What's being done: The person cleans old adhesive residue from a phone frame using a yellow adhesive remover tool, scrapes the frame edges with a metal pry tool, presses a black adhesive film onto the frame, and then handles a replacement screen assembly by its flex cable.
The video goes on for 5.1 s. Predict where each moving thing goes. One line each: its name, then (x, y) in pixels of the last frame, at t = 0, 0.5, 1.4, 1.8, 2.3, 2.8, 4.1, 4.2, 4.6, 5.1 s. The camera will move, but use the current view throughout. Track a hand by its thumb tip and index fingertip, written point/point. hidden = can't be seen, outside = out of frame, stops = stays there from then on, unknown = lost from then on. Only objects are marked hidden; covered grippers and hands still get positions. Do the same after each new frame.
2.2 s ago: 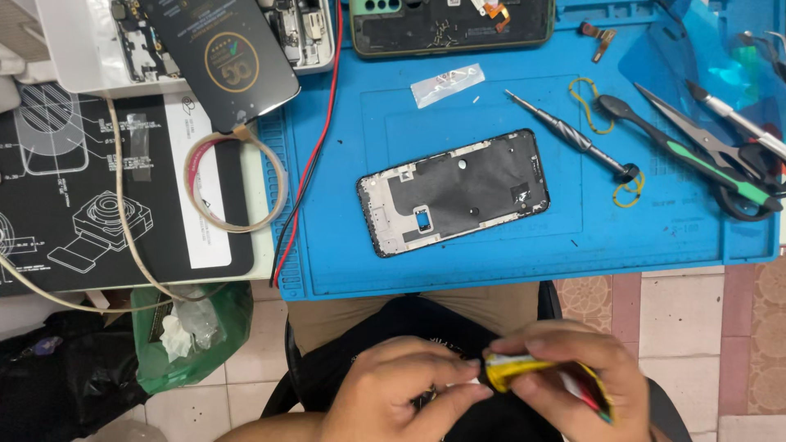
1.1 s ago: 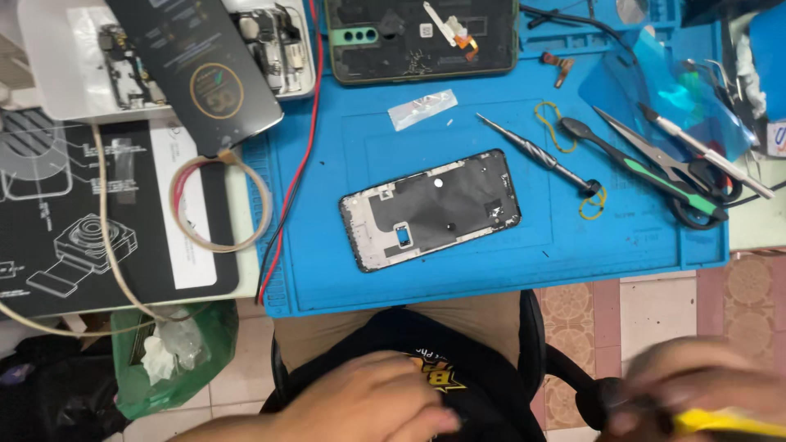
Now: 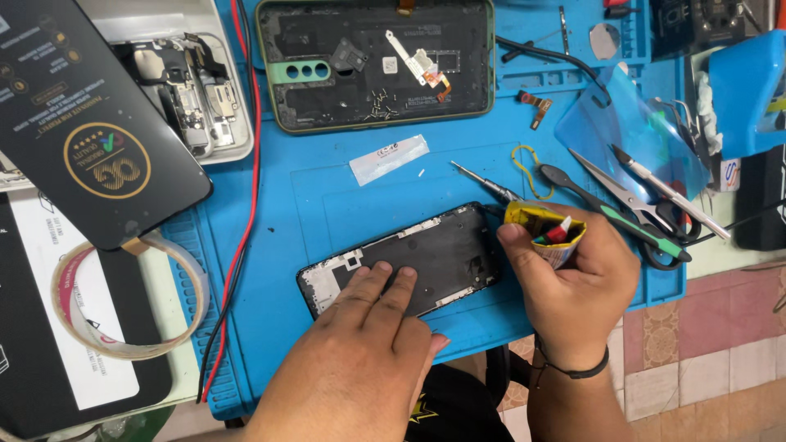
yellow adhesive tube: (540, 230) (534, 229) (536, 231) (535, 230) (541, 230) (534, 227) (513, 394) (516, 396) (505, 380) (487, 390)
left hand: (441, 352)/(400, 326) (438, 350)/(401, 325) (436, 349)/(402, 320) (435, 349)/(403, 316) (429, 344)/(400, 315) (428, 329)/(393, 317) outside outside outside outside/(419, 441)
right hand: (508, 224)/(533, 220) (500, 225)/(527, 215) (502, 224)/(531, 215) (502, 224)/(530, 219) (509, 224)/(537, 214) (502, 224)/(530, 215) (492, 441)/(479, 359) outside/(478, 365) (491, 430)/(468, 349) (463, 416)/(457, 385)

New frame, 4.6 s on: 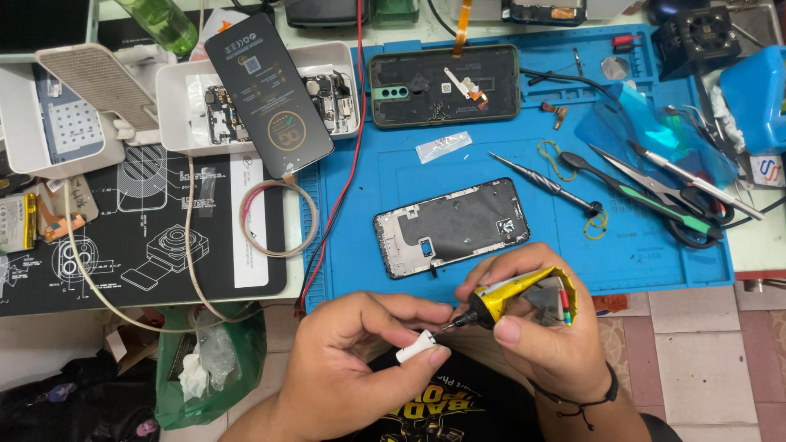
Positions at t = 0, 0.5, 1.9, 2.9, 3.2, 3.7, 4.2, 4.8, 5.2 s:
yellow adhesive tube: (521, 295) (515, 324) (494, 296) (427, 291) (281, 316) (144, 200) stops
small white tube cap: (415, 347) (432, 341) (391, 316) (365, 310) (269, 281) (108, 233) stops
left hand: (431, 363)/(406, 342) (459, 349)/(448, 336) (370, 319)/(368, 312) (389, 318)/(381, 289) (265, 330)/(264, 308) (151, 247)/(78, 228) (433, 322)/(409, 275) (430, 284)/(434, 231) (432, 271)/(435, 222)
right hand: (504, 325)/(494, 277) (493, 351)/(486, 314) (468, 323)/(473, 278) (408, 317)/(412, 275) (335, 384)/(324, 266) (535, 335)/(536, 341) (486, 355)/(505, 365) (488, 353)/(499, 359) (491, 352)/(500, 358)

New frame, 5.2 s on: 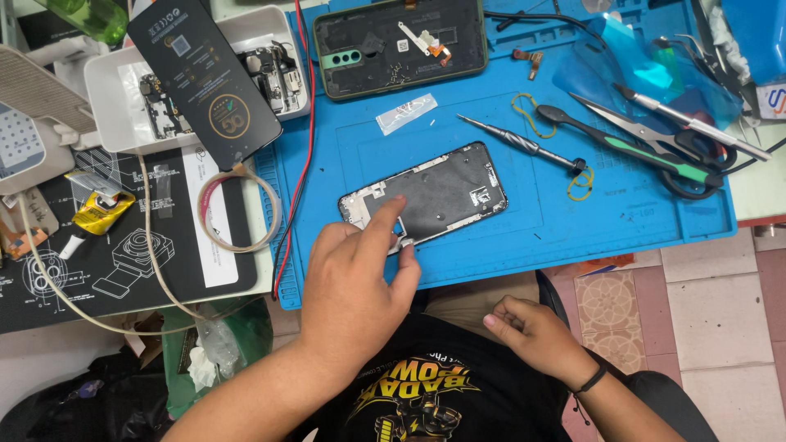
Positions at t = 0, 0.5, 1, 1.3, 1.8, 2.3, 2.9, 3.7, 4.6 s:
replacement phone screen with flex cable: (204, 81) (204, 81) (204, 81) (204, 81) (204, 81) (187, 51) (339, 39) (396, 401) (399, 416)
left hand: (405, 252)/(401, 200) (394, 253)/(421, 204) (374, 218)/(363, 183) (411, 313)/(399, 249) (363, 317)/(342, 298) (405, 313)/(389, 313) (397, 379)/(410, 347) (362, 325)/(380, 315) (386, 324)/(401, 304)
right hand: (488, 321)/(498, 325) (492, 317)/(501, 321) (477, 338)/(501, 346) (469, 338)/(492, 342) (483, 342)/(491, 321) (186, 128)/(214, 35) (362, 19)/(300, 6) outside/(388, 371) (405, 330)/(394, 317)

